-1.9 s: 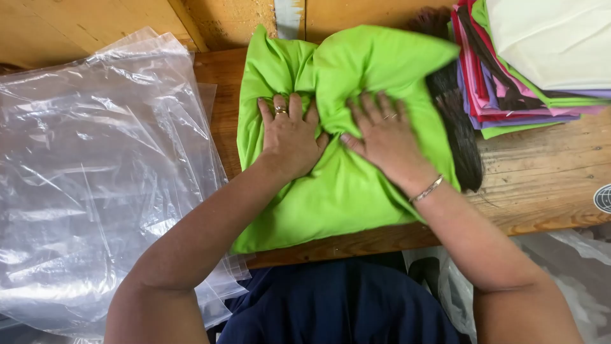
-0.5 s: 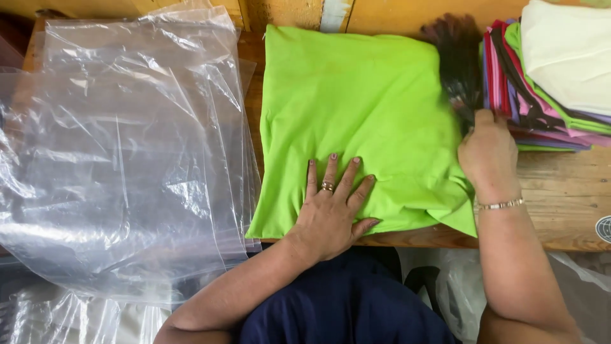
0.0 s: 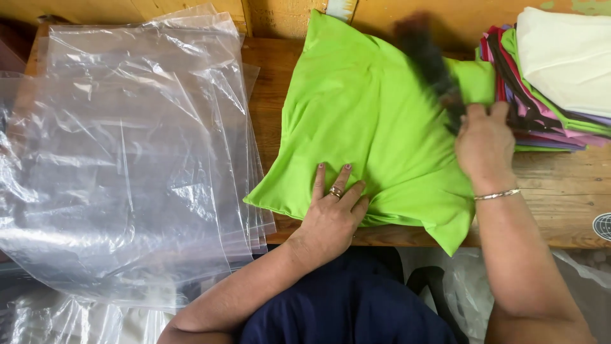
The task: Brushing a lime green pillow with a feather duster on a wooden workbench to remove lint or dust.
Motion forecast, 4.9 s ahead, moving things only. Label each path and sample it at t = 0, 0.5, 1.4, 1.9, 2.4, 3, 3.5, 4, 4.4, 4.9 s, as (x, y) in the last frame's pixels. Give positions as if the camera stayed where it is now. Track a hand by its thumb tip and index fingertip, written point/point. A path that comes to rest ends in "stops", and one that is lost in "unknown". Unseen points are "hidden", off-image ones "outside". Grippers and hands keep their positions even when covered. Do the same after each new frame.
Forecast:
lime green pillow: (374, 134) (367, 133) (360, 157) (359, 152) (369, 150) (364, 144) (363, 147) (369, 155) (375, 156) (381, 120)
dark feather duster: (445, 88) (428, 94) (448, 169) (327, 190) (359, 111) (347, 140) (414, 74) (425, 161) (374, 167) (392, 100)
left hand: (350, 213)/(365, 200) (349, 195)/(354, 201) (316, 184)/(340, 152) (379, 216)/(379, 178) (381, 169)/(368, 139) (371, 170)/(346, 151) (403, 212)/(381, 156) (336, 157)/(345, 118) (408, 255)/(392, 190) (348, 178)/(350, 164)
right hand: (462, 117)/(469, 116) (443, 119)/(448, 122) (462, 199)/(457, 190) (372, 191)/(351, 180) (395, 150)/(382, 119) (395, 161)/(374, 139) (419, 106)/(437, 78) (440, 191)/(439, 183) (416, 194)/(408, 163) (416, 140)/(411, 110)

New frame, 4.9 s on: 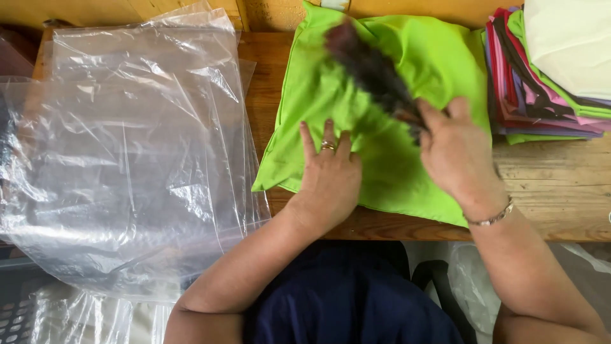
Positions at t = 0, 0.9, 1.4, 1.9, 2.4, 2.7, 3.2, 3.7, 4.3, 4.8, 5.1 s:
lime green pillow: (382, 117) (358, 153) (356, 154) (356, 153) (356, 155) (357, 158) (358, 155) (356, 154) (355, 127) stops
dark feather duster: (393, 96) (366, 158) (355, 127) (405, 89) (408, 101) (418, 85) (413, 78) (438, 85) (419, 41) (443, 91) (388, 109)
left hand: (349, 176)/(351, 162) (390, 161)/(376, 126) (382, 156)/(337, 113) (385, 152)/(353, 112) (401, 166)/(363, 119) (403, 178)/(380, 128) (401, 162)/(375, 117) (392, 160)/(369, 123) (410, 169)/(391, 124) (386, 156)/(365, 117) (387, 158)/(363, 117)
right hand: (420, 137)/(415, 105) (423, 169)/(406, 154) (394, 147)/(380, 129) (421, 114)/(438, 89) (438, 136)/(442, 115) (454, 98)/(444, 84) (435, 95)/(438, 92) (458, 109)/(462, 98) (430, 56)/(444, 18) (466, 121)/(461, 96) (414, 143)/(410, 121)

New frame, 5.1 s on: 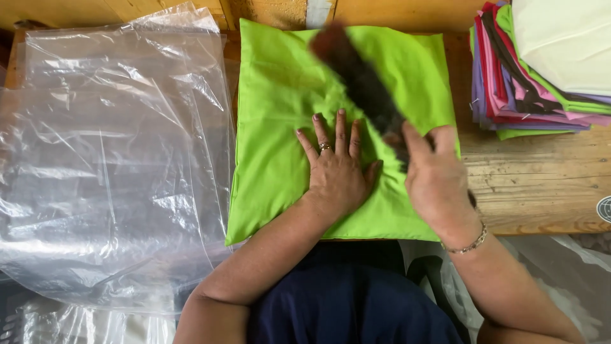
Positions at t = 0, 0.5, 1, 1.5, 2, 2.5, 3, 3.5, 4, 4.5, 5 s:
lime green pillow: (344, 134) (346, 135) (348, 134) (364, 148) (357, 132) (363, 148) (364, 144) (363, 144) (364, 140) stops
dark feather duster: (382, 113) (381, 123) (434, 88) (440, 156) (439, 98) (412, 142) (448, 108) (424, 89) (434, 88) (459, 116) (436, 116)
left hand: (382, 162)/(356, 120) (384, 164)/(359, 124) (391, 166)/(361, 125) (343, 141)/(347, 124) (371, 176)/(359, 115) (378, 194)/(368, 152) (376, 187)/(358, 143) (378, 187)/(360, 143) (380, 178)/(360, 137) (369, 135)/(347, 98) (361, 136)/(343, 101)
right hand: (408, 148)/(405, 124) (408, 155)/(399, 131) (420, 118)/(437, 93) (461, 190)/(461, 185) (448, 129)/(470, 133) (439, 182)/(437, 161) (465, 144)/(468, 124) (445, 108)/(444, 96) (457, 109)/(453, 105) (478, 152)/(474, 134) (458, 153)/(458, 134)

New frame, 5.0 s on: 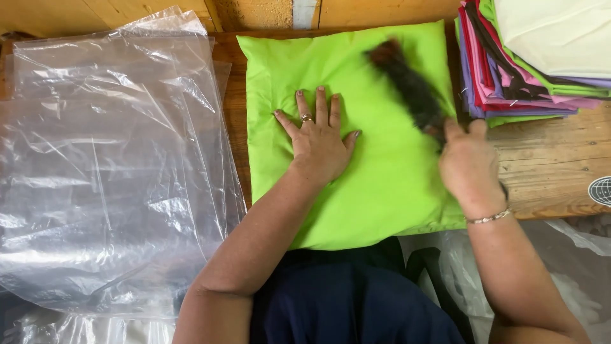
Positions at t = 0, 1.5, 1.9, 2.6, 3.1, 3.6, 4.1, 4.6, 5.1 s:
lime green pillow: (353, 136) (335, 121) (345, 125) (344, 127) (348, 126) (355, 122) (349, 142) stops
dark feather duster: (426, 110) (371, 19) (410, 83) (427, 72) (422, 87) (399, 16) (406, 90) (379, 99) (398, 87)
left hand: (353, 133)/(333, 99) (356, 133)/(340, 126) (357, 134)/(344, 105) (352, 136)/(335, 105) (338, 127)/(324, 94) (376, 141)/(353, 144) (337, 126)/(319, 96) (339, 125)/(317, 96) (333, 76)/(294, 54)
right hand: (449, 145)/(449, 126) (372, 45)/(385, 24) (430, 107)/(425, 89) (442, 107)/(443, 82) (415, 110)/(435, 98) (415, 36)/outside (427, 117)/(421, 97) (401, 119)/(393, 100) (415, 118)/(414, 93)

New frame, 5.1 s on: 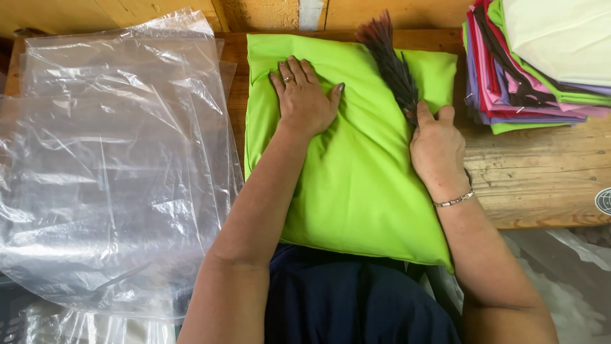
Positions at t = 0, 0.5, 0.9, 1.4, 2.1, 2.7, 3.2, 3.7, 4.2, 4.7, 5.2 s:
lime green pillow: (351, 145) (356, 151) (354, 144) (350, 141) (364, 143) (370, 138) (358, 139) (361, 140) (363, 138) (357, 138) (356, 137)
dark feather duster: (406, 96) (420, 99) (397, 112) (394, 137) (366, 82) (334, 121) (445, 98) (462, 110) (479, 137) (442, 140) (433, 140)
left hand: (340, 83)/(302, 59) (348, 92)/(322, 59) (337, 93)/(304, 75) (309, 85)/(309, 85) (337, 121)/(327, 109) (339, 115)/(326, 91) (343, 118)/(321, 85) stops
right hand: (421, 127)/(422, 102) (443, 126)/(437, 105) (420, 139)/(414, 122) (397, 169)/(420, 140) (393, 113)/(393, 88) (366, 145)/(346, 117) (453, 142)/(460, 106) (476, 151)/(479, 118) (499, 177)/(499, 141) (465, 181)/(464, 146) (446, 182)/(450, 149)

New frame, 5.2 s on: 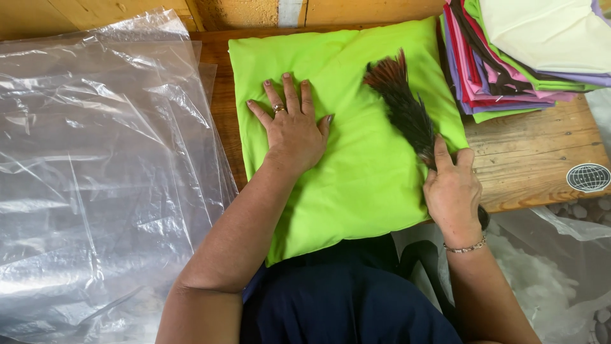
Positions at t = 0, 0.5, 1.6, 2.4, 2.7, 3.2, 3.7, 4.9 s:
lime green pillow: (344, 136) (344, 135) (353, 133) (345, 130) (328, 132) (332, 125) (334, 123) (356, 129)
dark feather duster: (418, 134) (419, 130) (384, 176) (432, 133) (431, 131) (417, 106) (415, 83) (419, 50)
left hand: (327, 117)/(302, 85) (328, 118)/(303, 85) (340, 132)/(304, 79) (301, 121)/(306, 82) (358, 149)/(341, 105) (357, 163)/(354, 120) (310, 101)/(278, 70) (343, 122)/(334, 130)
right hand: (434, 174)/(436, 142) (435, 172)/(437, 141) (429, 205)/(407, 177) (435, 164)/(446, 149) (447, 171)/(453, 144) (437, 149)/(433, 116) (417, 113)/(432, 97) (428, 77)/(441, 62)

